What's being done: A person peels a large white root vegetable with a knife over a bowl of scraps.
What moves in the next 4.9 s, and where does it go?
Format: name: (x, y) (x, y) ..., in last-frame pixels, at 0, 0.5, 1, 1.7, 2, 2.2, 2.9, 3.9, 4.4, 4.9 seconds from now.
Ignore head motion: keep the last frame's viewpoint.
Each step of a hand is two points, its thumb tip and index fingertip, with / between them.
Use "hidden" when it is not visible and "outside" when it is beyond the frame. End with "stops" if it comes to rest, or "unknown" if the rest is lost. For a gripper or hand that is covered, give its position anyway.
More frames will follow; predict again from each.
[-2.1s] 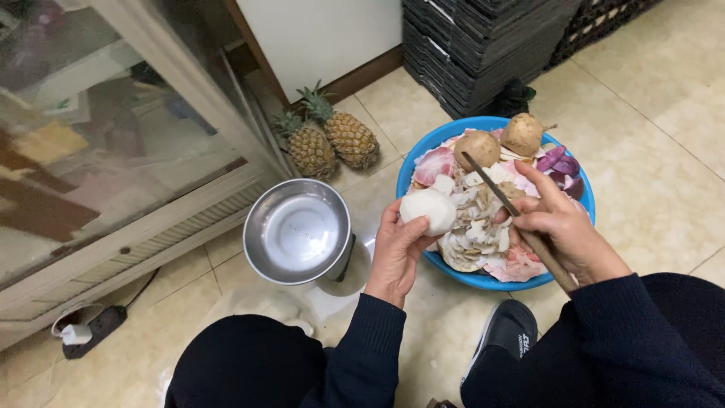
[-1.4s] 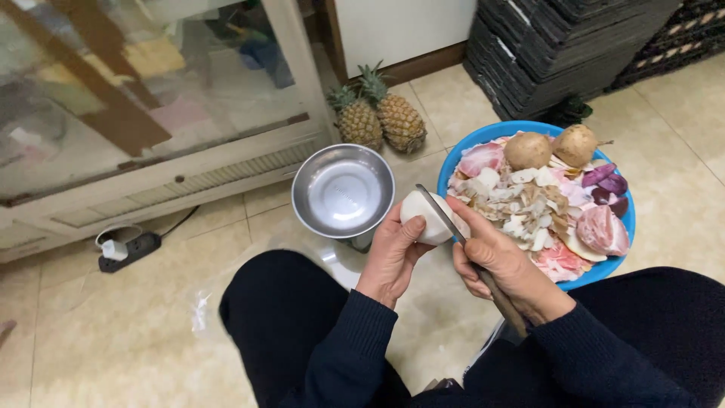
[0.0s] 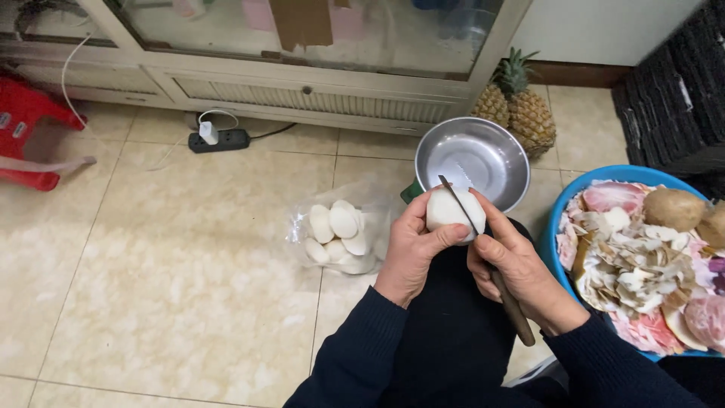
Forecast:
wooden-handled knife: (484, 253) (460, 249) (444, 259) (372, 234) (353, 238) (353, 234) (382, 277) (389, 293) (384, 293) (382, 289)
peeled white jicama: (454, 214) (431, 216) (412, 223) (320, 276) (320, 275) (322, 268) (347, 255) (345, 254) (345, 263) (340, 261)
left hand: (470, 229)/(450, 189) (441, 223)/(430, 195) (411, 222)/(411, 203) (308, 272)/(313, 262) (306, 269)/(313, 265) (310, 260)/(316, 258) (326, 254)/(335, 242) (350, 258)/(339, 234) (346, 245)/(345, 236) (344, 246)/(343, 236)
right hand: (480, 236)/(470, 191) (451, 233)/(446, 189) (429, 235)/(425, 193) (352, 204)/(357, 225) (332, 211)/(339, 232) (334, 207)/(341, 230) (363, 239)/(373, 260) (368, 273)/(357, 245) (362, 275)/(355, 248) (355, 270)/(351, 247)

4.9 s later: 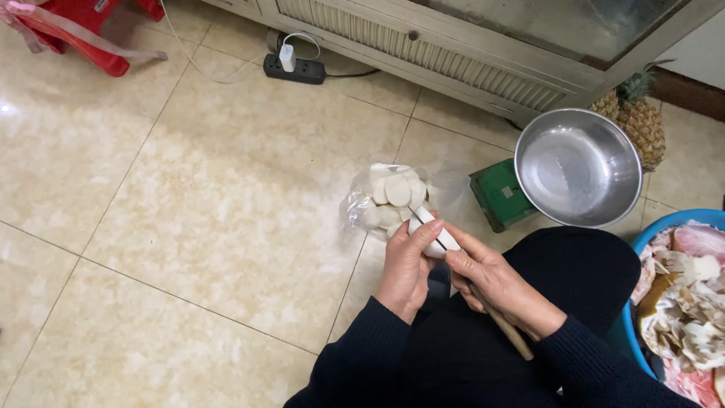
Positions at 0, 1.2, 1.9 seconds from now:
wooden-handled knife: (467, 277) (418, 224) (437, 221)
peeled white jicama: (431, 233) (365, 249) (377, 220)
left hand: (446, 219)/(437, 209) (362, 232)/(363, 230) (370, 218)/(371, 199)
right hand: (447, 248)/(439, 222) (409, 196)/(410, 218) (424, 194)/(421, 204)

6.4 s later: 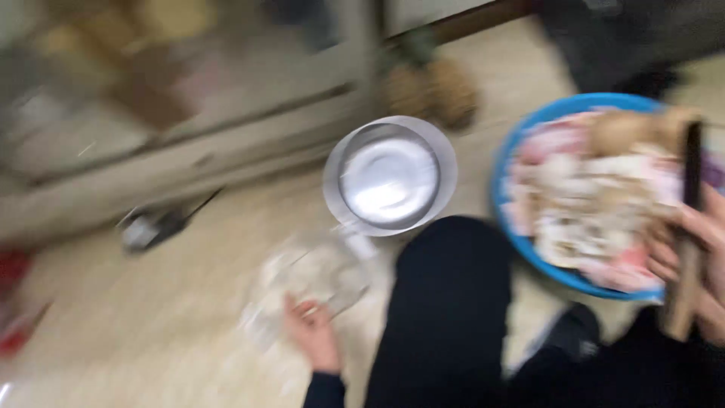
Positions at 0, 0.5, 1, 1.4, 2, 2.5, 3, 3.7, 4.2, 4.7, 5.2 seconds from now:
wooden-handled knife: hidden outside outside outside (722, 139) outside outside (664, 311) (595, 285) (587, 287) (590, 275)
large brown-skinned jicama with a stem: (673, 130) (673, 130) (673, 130) (634, 89) (658, 82) (608, 136) (511, 115) (611, 260) (669, 286) (675, 282) (692, 285)
left hand: (314, 311)/(287, 292) (523, 168)/(503, 122) (590, 119)/(590, 108) (602, 110)/(585, 73) (586, 103)/(570, 81) (616, 124)/(623, 125) (554, 70)/(566, 51) (554, 227)/(518, 175) (585, 277)/(549, 191) (561, 280)/(537, 188) (562, 281)/(543, 197)

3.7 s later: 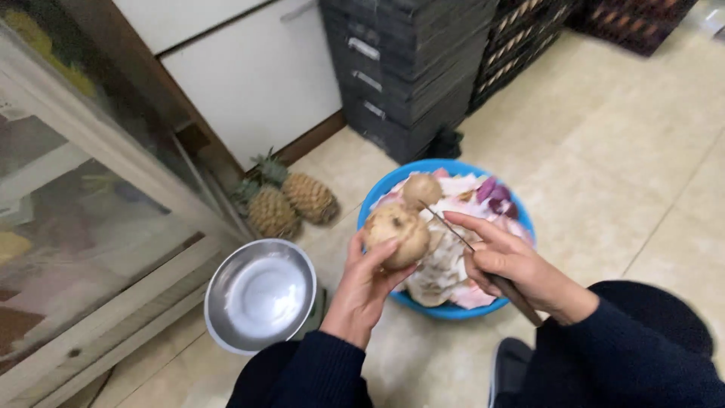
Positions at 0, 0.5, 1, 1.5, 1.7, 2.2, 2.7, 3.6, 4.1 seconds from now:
wooden-handled knife: (478, 258) (448, 268) (445, 272) (441, 262) (437, 251) (438, 231) (481, 239) (491, 259) (474, 245)
large brown-skinned jicama with a stem: (395, 235) (413, 230) (420, 228) (419, 223) (420, 220) (424, 219) (439, 212) (418, 211) (446, 223)
left hand: (395, 240)/(373, 223) (421, 260)/(389, 222) (414, 271)/(384, 224) (413, 271)/(385, 227) (423, 268)/(384, 225) (426, 258)/(388, 219) (422, 258)/(403, 212) (390, 261)/(373, 206) (450, 261)/(413, 209)
right hand: (477, 257)/(451, 214) (448, 284)/(435, 228) (443, 290)/(434, 238) (437, 283)/(428, 243) (436, 271)/(429, 239) (439, 250)/(434, 229) (479, 222)/(468, 217) (469, 216)/(469, 217) (463, 233)/(467, 198)

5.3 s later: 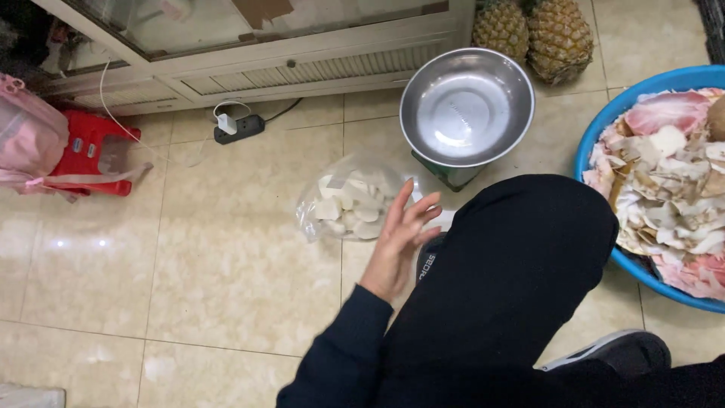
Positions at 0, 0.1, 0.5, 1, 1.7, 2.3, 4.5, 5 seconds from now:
white jicama slice: (327, 210) (327, 210) (327, 210) (362, 178) (356, 183) (445, 171) hidden outside
left hand: (421, 224)/(411, 181) (408, 217)/(405, 208) (346, 202)/(332, 203) (353, 200)/(334, 203) (333, 199)/(331, 203) (348, 208)/(345, 192) unknown

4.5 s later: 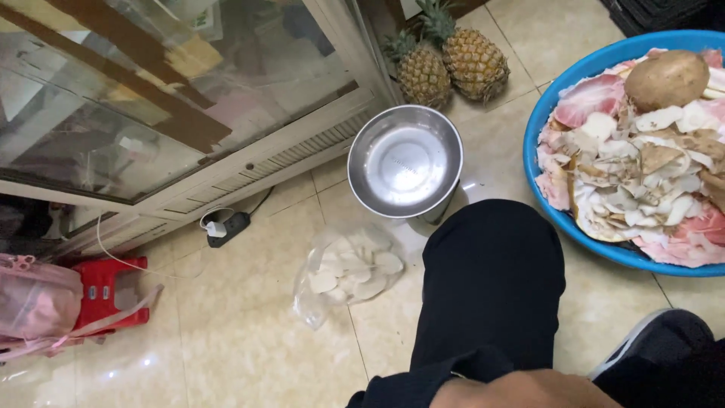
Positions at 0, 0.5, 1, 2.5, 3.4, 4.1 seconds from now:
large brown-skinned jicama with a stem: hidden hidden outside (688, 132) (693, 145) (688, 151)
white jicama slice: hidden (445, 192) (394, 173) (436, 181) stops

